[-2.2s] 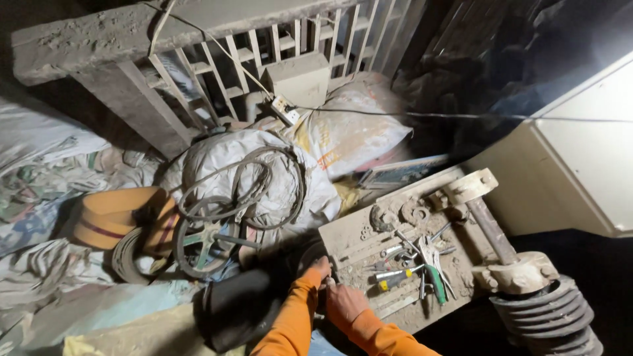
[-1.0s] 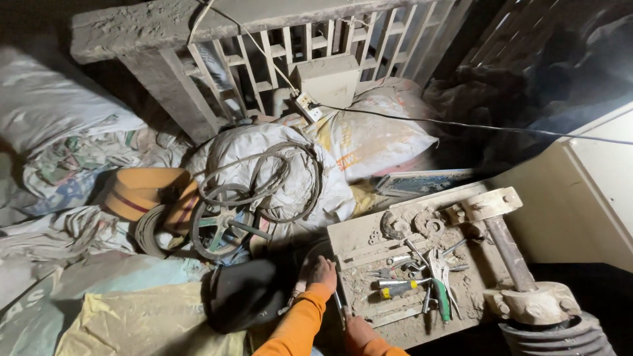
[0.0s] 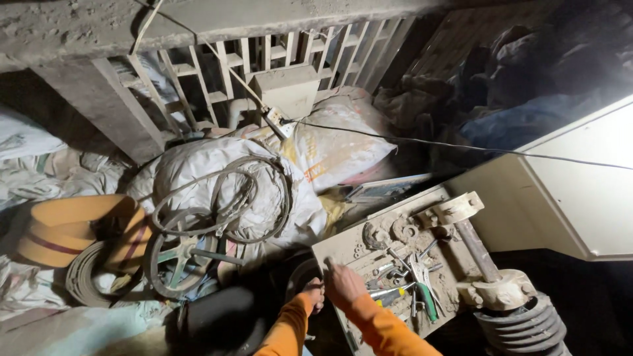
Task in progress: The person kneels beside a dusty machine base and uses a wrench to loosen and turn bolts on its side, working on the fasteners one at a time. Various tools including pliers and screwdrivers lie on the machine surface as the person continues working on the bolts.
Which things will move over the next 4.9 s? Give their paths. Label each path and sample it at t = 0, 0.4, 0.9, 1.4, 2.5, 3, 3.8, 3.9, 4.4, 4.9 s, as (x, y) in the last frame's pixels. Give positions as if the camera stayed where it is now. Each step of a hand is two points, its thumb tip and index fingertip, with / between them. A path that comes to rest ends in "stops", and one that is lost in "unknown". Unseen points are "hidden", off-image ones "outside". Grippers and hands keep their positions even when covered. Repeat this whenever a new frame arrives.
silver ring wrench: (327, 270) (309, 301) (332, 310) (336, 308) (311, 261) (330, 299) (334, 307) (334, 309) (322, 267) (325, 297)
left hand: (323, 280)/(321, 291) (317, 281)/(320, 288) (323, 271)/(308, 270) (325, 266)/(317, 269) (323, 276)/(321, 276) (326, 261)/(317, 252) (332, 275)/(328, 271) (333, 286)/(329, 269) (324, 257)/(330, 267) (317, 271)/(316, 268)
right hand: (331, 274)/(329, 260) (315, 313)/(314, 304) (339, 337)/(338, 326) (340, 343)/(345, 328) (318, 261)/(317, 254) (330, 322)/(334, 309) (334, 330)/(337, 326) (336, 333)/(340, 328) (328, 276)/(330, 261) (334, 318)/(331, 301)

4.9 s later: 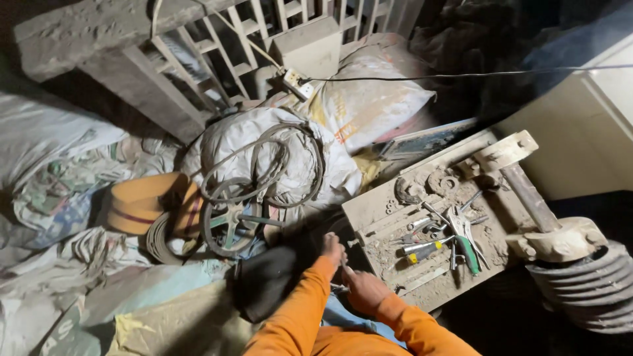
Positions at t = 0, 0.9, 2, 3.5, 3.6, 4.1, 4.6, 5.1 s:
silver ring wrench: (344, 266) (350, 263) (345, 255) (341, 276) (341, 279) (341, 244) (325, 256) (324, 263)
left hand: (339, 241)/(339, 238) (348, 237)/(352, 244) (334, 233)/(337, 234) (332, 232)/(330, 240) (331, 233)/(334, 244) (340, 237)/(347, 247) (320, 237)/(327, 244) (329, 253)/(314, 242)
right hand: (347, 286)/(344, 270) (353, 276)/(350, 261) (352, 269)/(355, 258) (386, 313)/(386, 304) (358, 313)/(360, 299) (337, 261)/(332, 234) (325, 276)/(321, 254) (344, 296)/(337, 288)

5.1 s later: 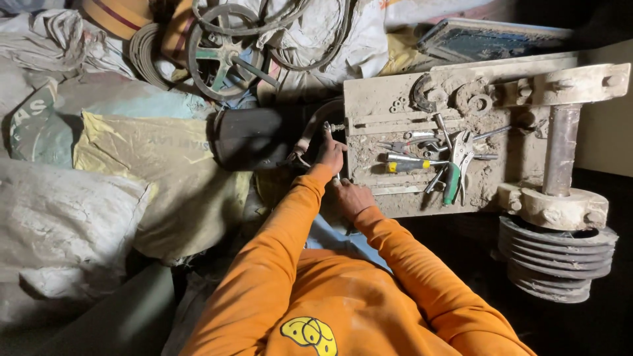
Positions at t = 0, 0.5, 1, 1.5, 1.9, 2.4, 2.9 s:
silver ring wrench: (332, 154) (342, 164) (354, 109) (352, 146) (346, 154) (331, 140) (330, 135)
left hand: (340, 145)/(327, 129) (350, 156)/(339, 142) (349, 135)/(362, 145) (347, 130)/(352, 137) (345, 131)/(346, 132) (332, 134)/(322, 132) (331, 130)/(327, 131)
right hand: (342, 193)/(338, 184) (336, 195)/(343, 193) (354, 112)/(358, 119) (338, 160)/(345, 162) (359, 199)/(354, 185) (414, 247)/(418, 237) (456, 271)/(459, 266)

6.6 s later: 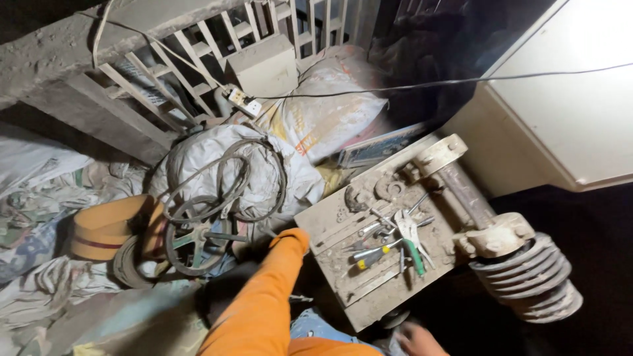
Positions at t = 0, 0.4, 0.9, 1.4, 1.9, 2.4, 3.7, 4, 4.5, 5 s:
silver ring wrench: hidden (282, 258) (267, 230) (254, 210) (245, 233) (273, 258) (285, 300) (280, 296) (274, 267) (252, 242)
left hand: (312, 237)/(309, 232) (280, 245)/(280, 247) (260, 233)/(265, 239) (290, 256)/(287, 241) (262, 254)/(269, 250) (262, 259)/(270, 257) (283, 252)/(281, 251) (276, 257)/(279, 258) (277, 248)/(280, 262) (276, 268)/(272, 279)

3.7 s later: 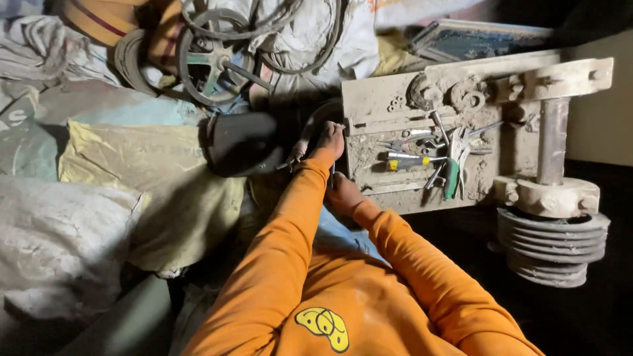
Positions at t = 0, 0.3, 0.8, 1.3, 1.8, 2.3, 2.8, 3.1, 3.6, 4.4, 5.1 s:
silver ring wrench: (333, 168) (327, 163) (333, 134) (315, 99) (323, 167) (324, 172) (313, 171) (313, 161) (312, 114) (329, 180) (328, 162)
steel hex bolt: (340, 127) (332, 126) (331, 127) (330, 129) (329, 131) (327, 134) hidden hidden hidden (333, 140) (334, 138)
left hand: (338, 120)/(332, 118) (328, 123)/(328, 125) (333, 113)/(331, 130) (329, 135)/(326, 145) (316, 121)/(312, 121) (325, 141)/(320, 126) (329, 124)/(319, 125) (328, 145)/(323, 134) (324, 122)/(322, 135) (325, 134)/(316, 135) (331, 136)/(331, 146)
right hand: (324, 183)/(333, 178) (320, 186)/(329, 173) (335, 150)/(336, 131) (313, 103)/(313, 87) (320, 191)/(320, 179) (321, 202)/(319, 181) (299, 195)/(300, 189) (297, 177)/(298, 168) (307, 126)/(307, 111) (324, 203)/(332, 189) (329, 177)/(332, 171)

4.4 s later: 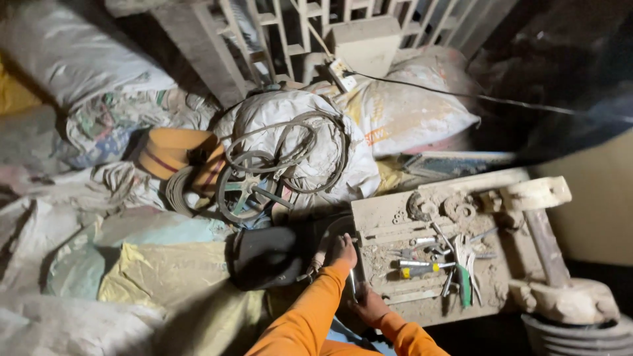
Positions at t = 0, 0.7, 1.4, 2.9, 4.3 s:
silver ring wrench: (353, 278) (351, 259) (336, 243) (334, 239) (386, 247)
left hand: (347, 234)/(339, 235) (353, 236)/(353, 245) (338, 224)/(343, 237) (352, 237)/(357, 248) (334, 227)/(335, 234)
right hand: (349, 302)/(356, 287) (352, 273)/(355, 267) (333, 258)/(333, 253) (336, 248)/(341, 242) (388, 270)/(399, 261)

